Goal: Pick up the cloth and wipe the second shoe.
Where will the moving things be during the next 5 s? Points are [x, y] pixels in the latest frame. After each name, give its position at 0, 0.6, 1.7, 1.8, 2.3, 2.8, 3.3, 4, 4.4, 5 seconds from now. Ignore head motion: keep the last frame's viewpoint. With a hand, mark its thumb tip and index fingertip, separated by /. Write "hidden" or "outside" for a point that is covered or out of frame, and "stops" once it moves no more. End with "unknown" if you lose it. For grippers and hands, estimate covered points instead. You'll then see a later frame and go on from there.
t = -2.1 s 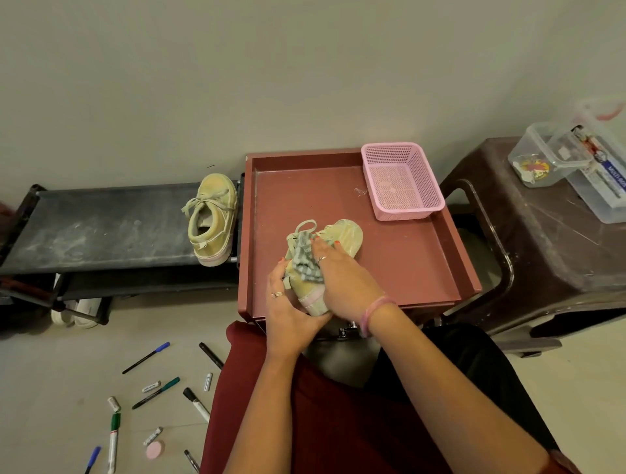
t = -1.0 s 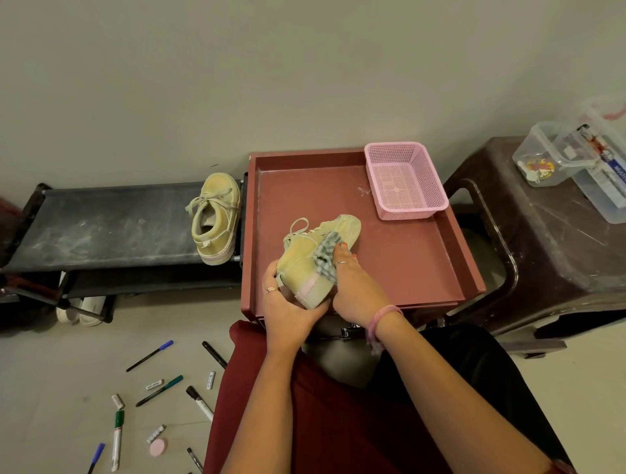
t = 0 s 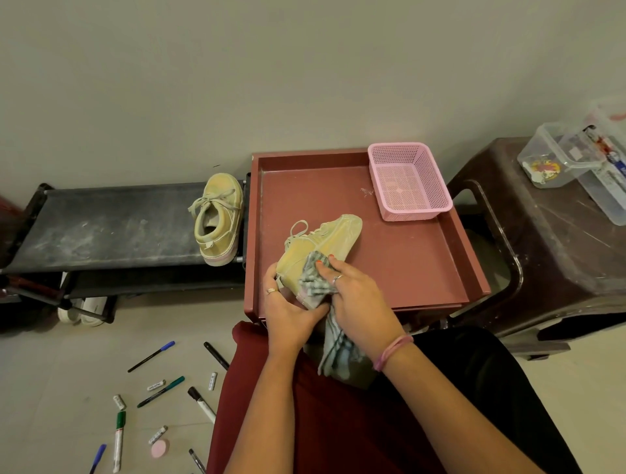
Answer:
pale yellow sneaker: [315, 255] [320, 258] [328, 264] [328, 264] [332, 266] [331, 265] [331, 263] [325, 259] stops
green striped cloth: [325, 298] [333, 284] [352, 238] [341, 246] [323, 243] [321, 250] [334, 243] [346, 243] [344, 263] [339, 267]
left hand: [331, 304]/[292, 264] [335, 304]/[287, 254] [336, 312]/[300, 259] [337, 310]/[300, 259] [347, 306]/[312, 258] [345, 308]/[309, 259] [340, 309]/[304, 259] [332, 307]/[296, 259] stops
right hand: [342, 283]/[320, 252] [353, 284]/[329, 243] [368, 246]/[354, 219] [357, 262]/[340, 235] [348, 241]/[334, 222] [339, 252]/[323, 222] [353, 249]/[339, 211] [366, 259]/[355, 214] [369, 263]/[358, 223] [363, 270]/[352, 229]

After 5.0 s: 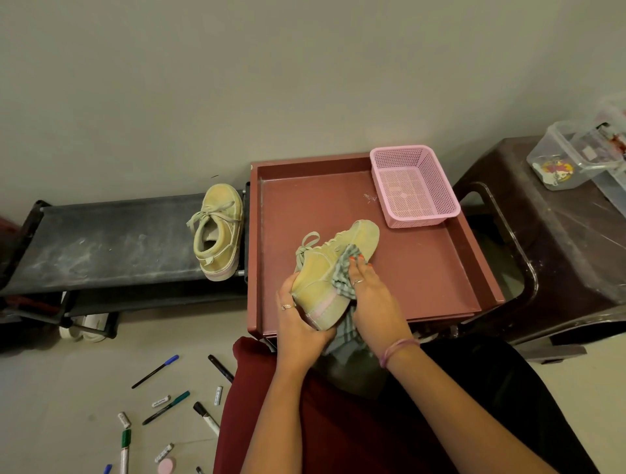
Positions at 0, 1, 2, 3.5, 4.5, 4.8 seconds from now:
pale yellow sneaker: [331, 272] [335, 277] [340, 266] [336, 270] [336, 256] [336, 254]
green striped cloth: [345, 281] [351, 241] [321, 274] [373, 258] [321, 281] [322, 281]
right hand: [371, 284]/[357, 241] [372, 245]/[352, 216] [344, 275]/[322, 239] [384, 255]/[384, 225] [338, 300]/[314, 265] [349, 297]/[316, 257]

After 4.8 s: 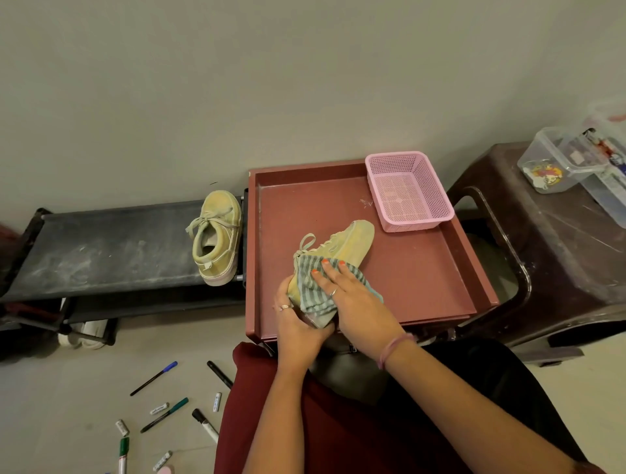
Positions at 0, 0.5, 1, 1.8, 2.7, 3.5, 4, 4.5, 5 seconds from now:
pale yellow sneaker: [333, 258] [338, 261] [331, 276] [337, 277] [342, 275] [340, 286] [341, 289] stops
green striped cloth: [319, 284] [325, 296] [348, 260] [349, 266] [366, 271] [386, 289] [388, 292] [385, 290] [380, 297]
left hand: [341, 321]/[298, 275] [334, 319]/[291, 277] [331, 333]/[302, 279] [334, 329]/[311, 281] [319, 324]/[302, 259] [319, 309]/[312, 269] [331, 320]/[318, 271] [336, 304]/[290, 274] [327, 302]/[288, 277]
right hand: [345, 300]/[312, 261] [350, 310]/[318, 274] [369, 262]/[358, 240] [359, 305]/[350, 269] [381, 299]/[370, 256] [412, 294]/[396, 264] [405, 301]/[389, 276] [390, 303]/[375, 270] [391, 305]/[370, 281]

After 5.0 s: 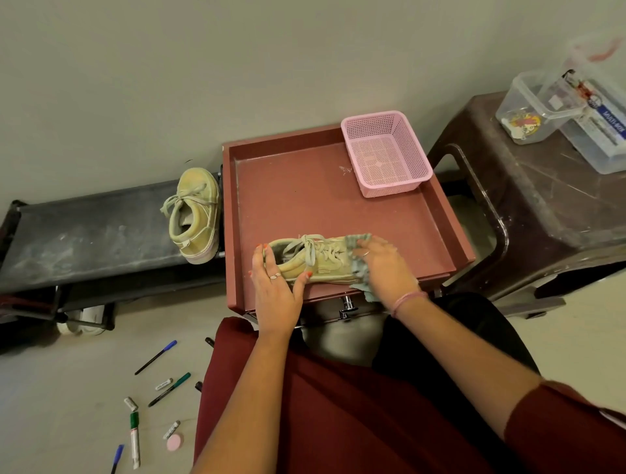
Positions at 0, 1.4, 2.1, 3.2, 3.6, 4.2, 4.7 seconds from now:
pale yellow sneaker: [321, 260] [321, 261] [322, 260] [324, 261] [317, 258] [286, 256] [300, 265]
green striped cloth: [359, 262] [372, 260] [371, 276] [409, 272] [387, 272] [358, 317] [372, 268]
left hand: [306, 270]/[266, 249] [307, 272]/[268, 247] [307, 272]/[269, 247] [309, 273]/[262, 249] [340, 264]/[275, 269] [344, 284]/[281, 267] [313, 302]/[297, 283]
right hand: [370, 268]/[349, 247] [393, 279]/[387, 238] [377, 295]/[390, 256] [425, 266]/[417, 248] [377, 254]/[370, 254] [359, 286]/[346, 283] [368, 253]/[360, 241]

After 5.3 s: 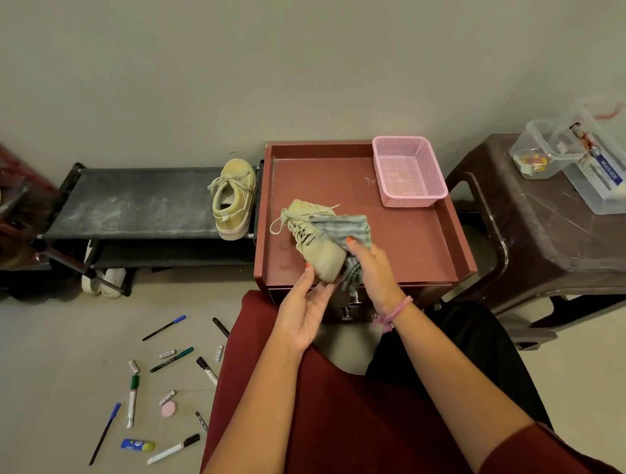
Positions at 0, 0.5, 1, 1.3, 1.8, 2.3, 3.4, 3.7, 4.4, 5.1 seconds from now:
pale yellow sneaker: [313, 238] [318, 231] [310, 228] [319, 231] [325, 233] [332, 239] [323, 234] [323, 233] [341, 232] [346, 224]
green striped cloth: [346, 239] [326, 262] [322, 232] [324, 242] [343, 260] [342, 253] [321, 262] [330, 247] [333, 256] [335, 257]
left hand: [310, 267]/[320, 264] [306, 263]/[322, 257] [313, 259]/[320, 258] [320, 270]/[323, 262] [320, 274]/[325, 263] [334, 275]/[330, 262] [311, 266]/[326, 262] [323, 265]/[329, 266] [328, 266]/[314, 265] [327, 265]/[323, 247]
right hand: [343, 242]/[330, 234] [324, 295]/[313, 260] [322, 242]/[320, 229] [326, 256]/[322, 246] [313, 281]/[310, 265] [348, 260]/[340, 249] [318, 278]/[309, 251] [334, 254]/[331, 236] [340, 273]/[341, 240] [353, 275]/[341, 244]

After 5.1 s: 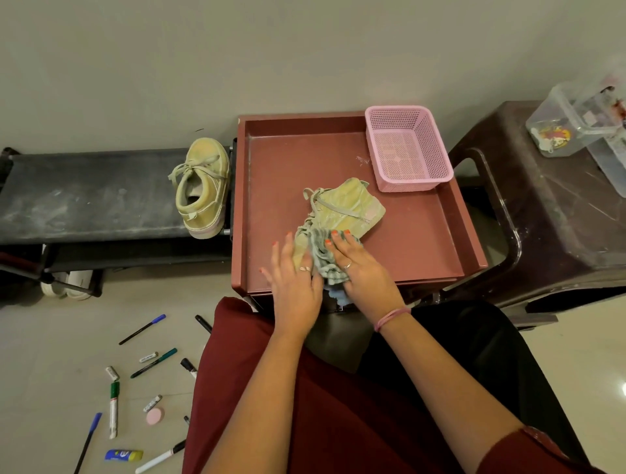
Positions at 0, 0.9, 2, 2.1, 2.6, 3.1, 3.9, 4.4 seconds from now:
pale yellow sneaker: [338, 219] [346, 221] [352, 235] [351, 235] [354, 230] [350, 230] stops
green striped cloth: [327, 258] [339, 249] [422, 269] [424, 266] [404, 267] [403, 268] [341, 256] [340, 247]
left hand: [318, 269]/[312, 246] [337, 276]/[312, 235] [364, 219]/[362, 218] [352, 220]/[348, 220] [364, 254]/[334, 217] [358, 276]/[342, 230] [349, 286]/[318, 242] [344, 285]/[314, 232]
right hand: [347, 278]/[333, 243] [351, 266]/[346, 248] [427, 243]/[427, 245] [428, 242]/[428, 243] [406, 244]/[413, 246] [406, 246]/[409, 248] [341, 281]/[335, 254] [358, 265]/[343, 241]

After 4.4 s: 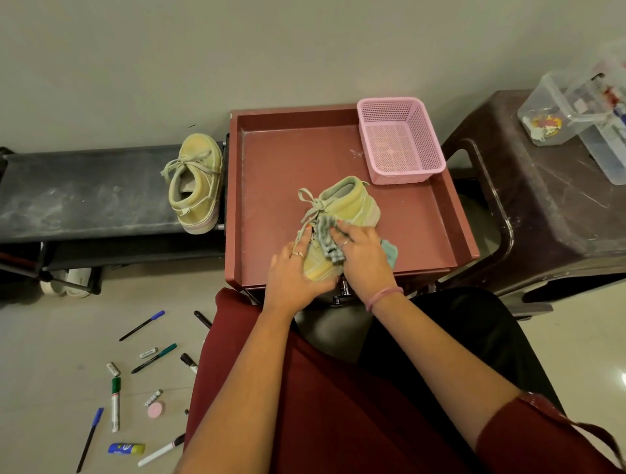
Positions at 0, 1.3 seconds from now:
green striped cloth: [333, 239] [379, 241]
left hand: [337, 277]/[306, 225] [324, 277]/[303, 222]
right hand: [351, 257]/[336, 233] [393, 231]/[387, 206]

